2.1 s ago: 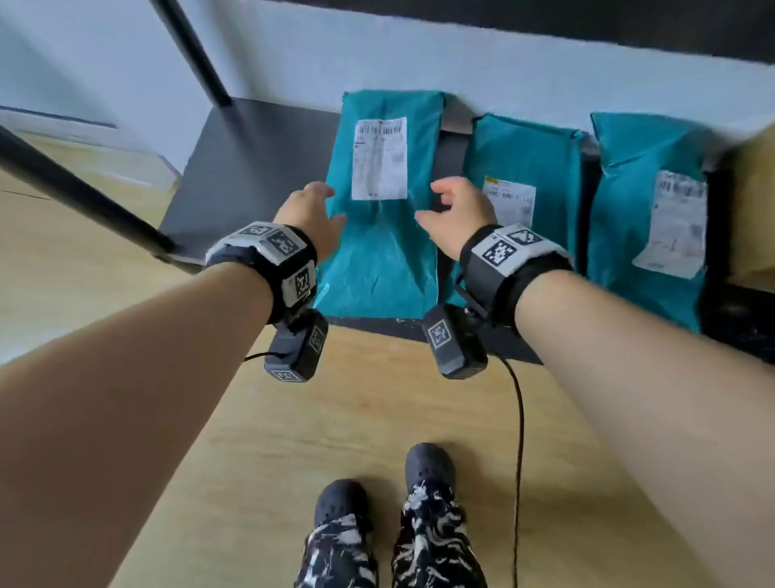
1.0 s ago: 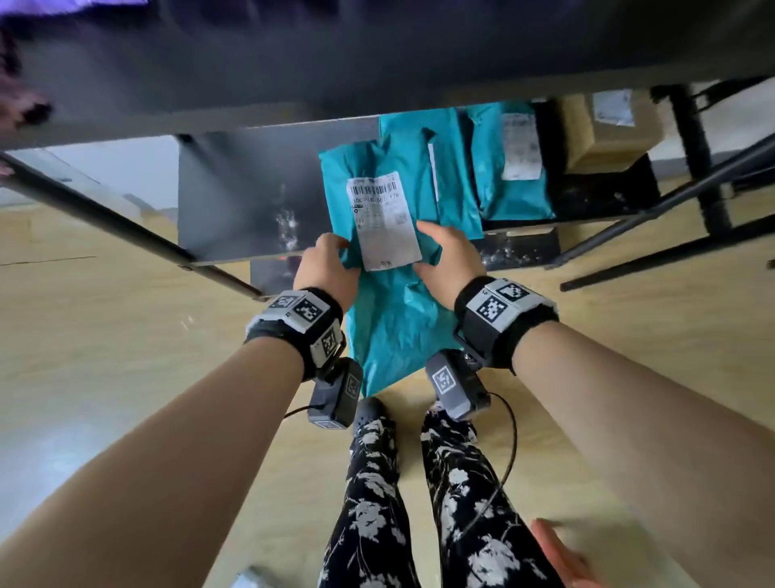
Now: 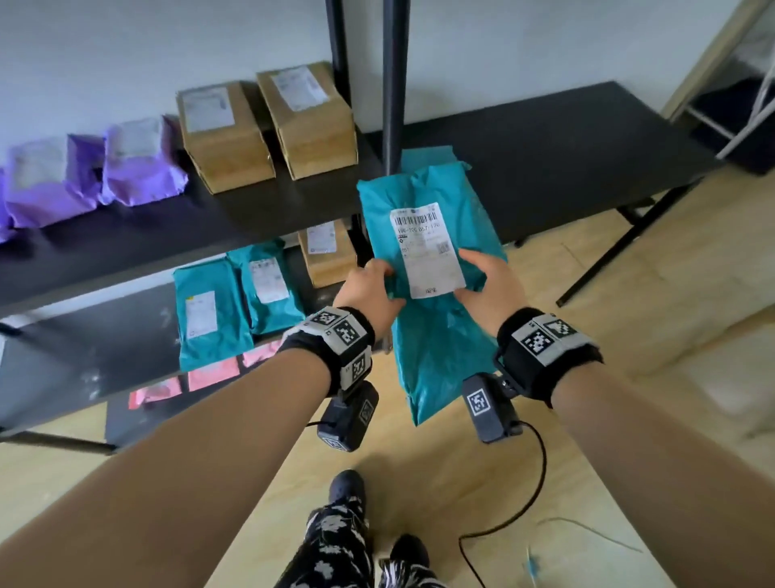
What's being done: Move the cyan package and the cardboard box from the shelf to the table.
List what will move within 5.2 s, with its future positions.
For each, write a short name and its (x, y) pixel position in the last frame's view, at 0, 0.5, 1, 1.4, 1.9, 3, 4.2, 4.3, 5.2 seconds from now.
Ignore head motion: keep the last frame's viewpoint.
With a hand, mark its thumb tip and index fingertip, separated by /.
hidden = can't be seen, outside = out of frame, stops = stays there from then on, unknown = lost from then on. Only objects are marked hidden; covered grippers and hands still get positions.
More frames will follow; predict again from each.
long cyan package: (432, 285) (479, 203) (467, 199) (470, 197) (445, 170) stops
flat cyan package with yellow-marked label: (211, 313) (211, 313) (211, 313) (211, 313) (211, 313) (211, 313) (214, 345) (225, 350) (441, 257)
left hand: (403, 296)/(389, 272) (459, 203)/(448, 188) (448, 196)/(433, 183) (444, 199)/(430, 187) (305, 294)/(295, 275) (185, 335)/(185, 333) (177, 368)/(177, 367) (182, 376)/(184, 377) (412, 290)/(409, 288)
right hand: (456, 287)/(458, 250) (504, 199)/(508, 172) (485, 190)/(480, 179) (485, 186)/(481, 176) (344, 268)/(338, 245) (218, 321)/(229, 308) (231, 347)/(245, 324) (242, 355)/(255, 333) (488, 280)/(485, 272)

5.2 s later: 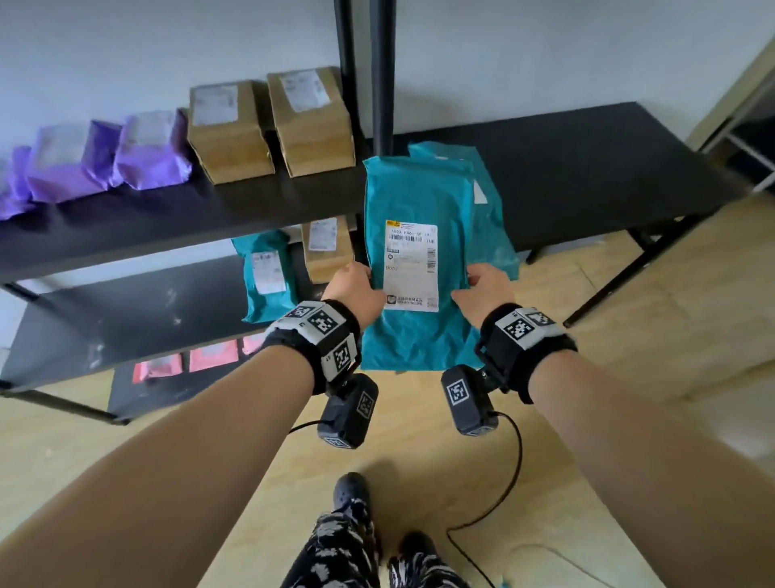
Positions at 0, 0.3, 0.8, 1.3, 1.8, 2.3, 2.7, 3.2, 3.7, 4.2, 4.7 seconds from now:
flat cyan package with yellow-marked label: (419, 263) (473, 205) (497, 186) (495, 186) (485, 192) stops
puffy cyan package with red-marked label: (266, 275) (266, 275) (266, 275) (266, 275) (266, 275) (266, 275) (266, 275) (265, 276) (263, 301) (280, 306) (406, 227)
left hand: (378, 291)/(377, 289) (431, 229)/(431, 235) (471, 198)/(470, 201) (466, 202)/(467, 206) (360, 252)/(361, 248) (252, 297)/(251, 288) (251, 295)/(250, 293) (259, 282)/(260, 282) (248, 304)/(251, 311) (257, 309)/(249, 323) (390, 228)/(379, 235)
right hand: (457, 289)/(457, 281) (509, 227)/(508, 224) (517, 196)/(527, 182) (501, 201)/(509, 194) (398, 243)/(395, 233) (300, 280)/(304, 273) (282, 288)/(288, 277) (273, 286)/(272, 274) (274, 308)/(283, 292) (292, 315)/(306, 295) (415, 232)/(428, 217)

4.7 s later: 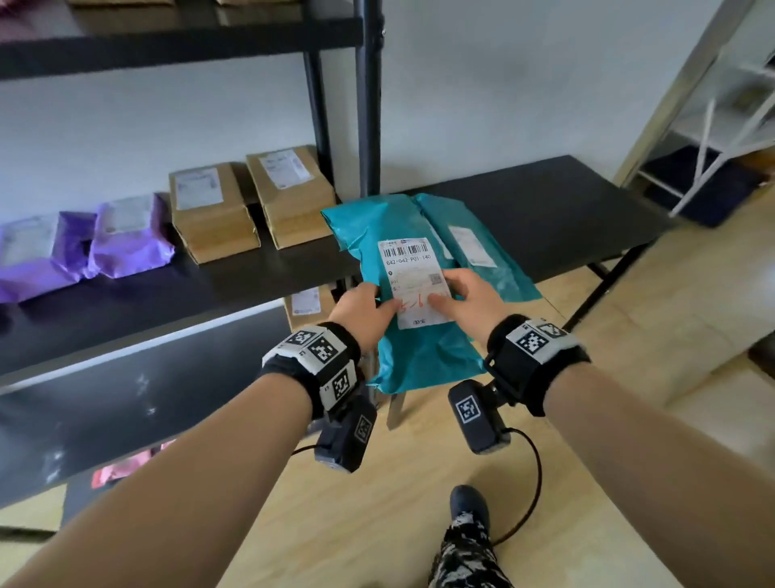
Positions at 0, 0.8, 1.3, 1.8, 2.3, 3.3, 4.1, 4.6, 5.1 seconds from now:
puffy cyan package with red-marked label: (409, 291) (492, 243) (491, 231) stops
cardboard box with white label: (309, 307) (309, 307) (309, 307) (309, 307) (314, 314) (312, 361) (465, 272) (564, 204) (542, 214)
left hand: (398, 295)/(385, 302) (511, 236)/(499, 238) (477, 240)/(462, 233) (329, 322)/(324, 316) (299, 328)/(294, 330) (289, 394)/(289, 400) (456, 309)/(447, 308) (569, 225)/(555, 230) (554, 234)/(539, 235)
right hand: (421, 295)/(429, 279) (515, 234)/(511, 233) (501, 219)/(494, 212) (365, 310)/(361, 305) (326, 315)/(341, 307) (339, 374)/(354, 366) (515, 287)/(530, 275) (605, 210)/(611, 208) (583, 218)/(587, 216)

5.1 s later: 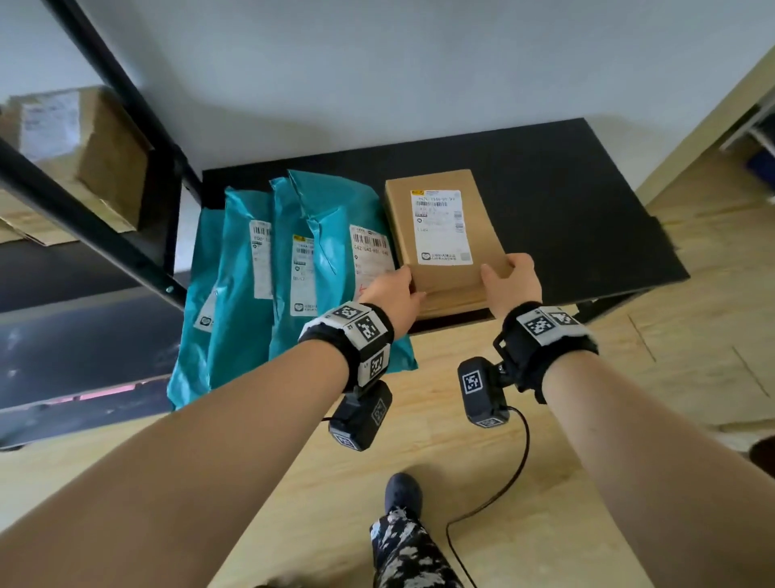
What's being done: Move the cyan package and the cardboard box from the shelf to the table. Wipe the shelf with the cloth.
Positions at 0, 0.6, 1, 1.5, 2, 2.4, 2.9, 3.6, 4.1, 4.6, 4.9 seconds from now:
left hand: (425, 290)/(415, 280) (291, 309)/(298, 280) outside outside outside outside outside outside outside outside outside
right hand: (491, 266)/(511, 258) (360, 271)/(379, 254) outside outside outside outside outside outside outside outside outside

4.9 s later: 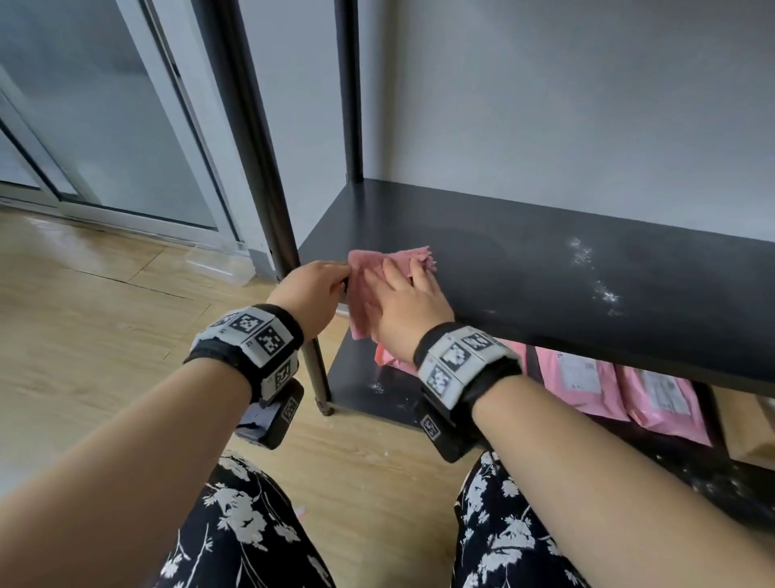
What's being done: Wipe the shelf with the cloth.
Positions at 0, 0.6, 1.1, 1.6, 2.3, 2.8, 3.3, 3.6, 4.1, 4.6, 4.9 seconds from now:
pink cloth: (385, 285) (332, 281) (332, 280) (351, 249) (404, 202) (431, 265) (517, 280) (569, 296) (590, 275) (469, 220) (546, 222)
left hand: (337, 280)/(351, 278) (293, 252)/(282, 257) (292, 254)/(276, 257) (313, 240)/(311, 268) (342, 229)/(340, 230) (352, 247)/(352, 253) (426, 277)/(424, 284) (477, 289)/(460, 283) (490, 259)/(462, 265) (446, 221)/(426, 229) (452, 221)/(430, 231)
right hand: (364, 308)/(362, 263) (314, 299)/(299, 262) (313, 277)/(314, 264) (356, 254)/(355, 240) (406, 205)/(408, 182) (423, 278)/(416, 248) (504, 291)/(523, 261) (561, 298)/(580, 276) (575, 288)/(583, 283) (458, 234)/(469, 240) (536, 231)/(537, 225)

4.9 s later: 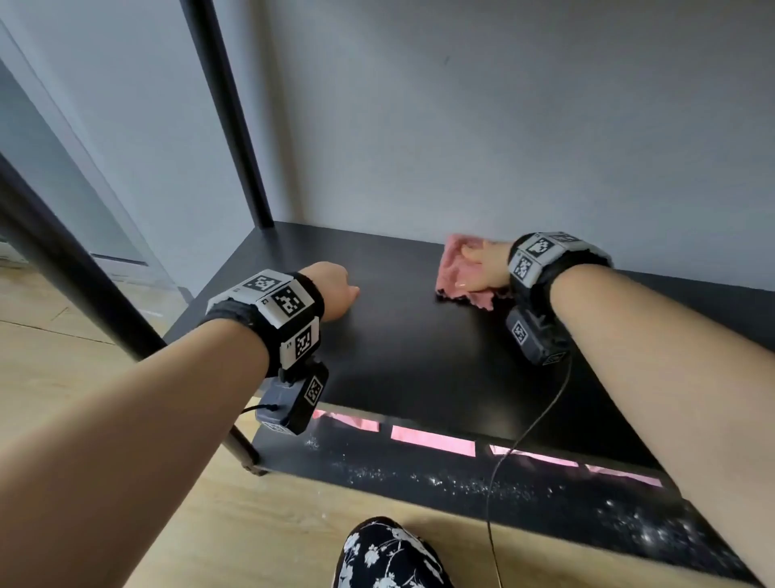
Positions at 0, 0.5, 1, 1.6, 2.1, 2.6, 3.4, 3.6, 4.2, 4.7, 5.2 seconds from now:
pink cloth: (467, 270) (393, 335) (403, 297) (317, 312) (461, 387) (707, 417) (633, 319) (560, 289) (617, 333) (718, 413) outside
left hand: (353, 281)/(334, 290) (304, 310)/(290, 313) (297, 296)/(284, 300) (257, 276)/(254, 287) (379, 345)/(364, 351) (564, 419)/(520, 392) (563, 416)/(500, 348) (560, 415)/(499, 344) (561, 415)/(499, 349) (643, 458)/(596, 365) outside/(761, 423)
right hand: (451, 286)/(458, 275) (369, 371)/(375, 317) (395, 315)/(404, 277) (321, 337)/(292, 315) (442, 405)/(436, 347) (680, 414)/(697, 374) (624, 335)/(631, 337) (551, 310)/(549, 278) (598, 357)/(600, 312) (681, 432)/(697, 372) outside

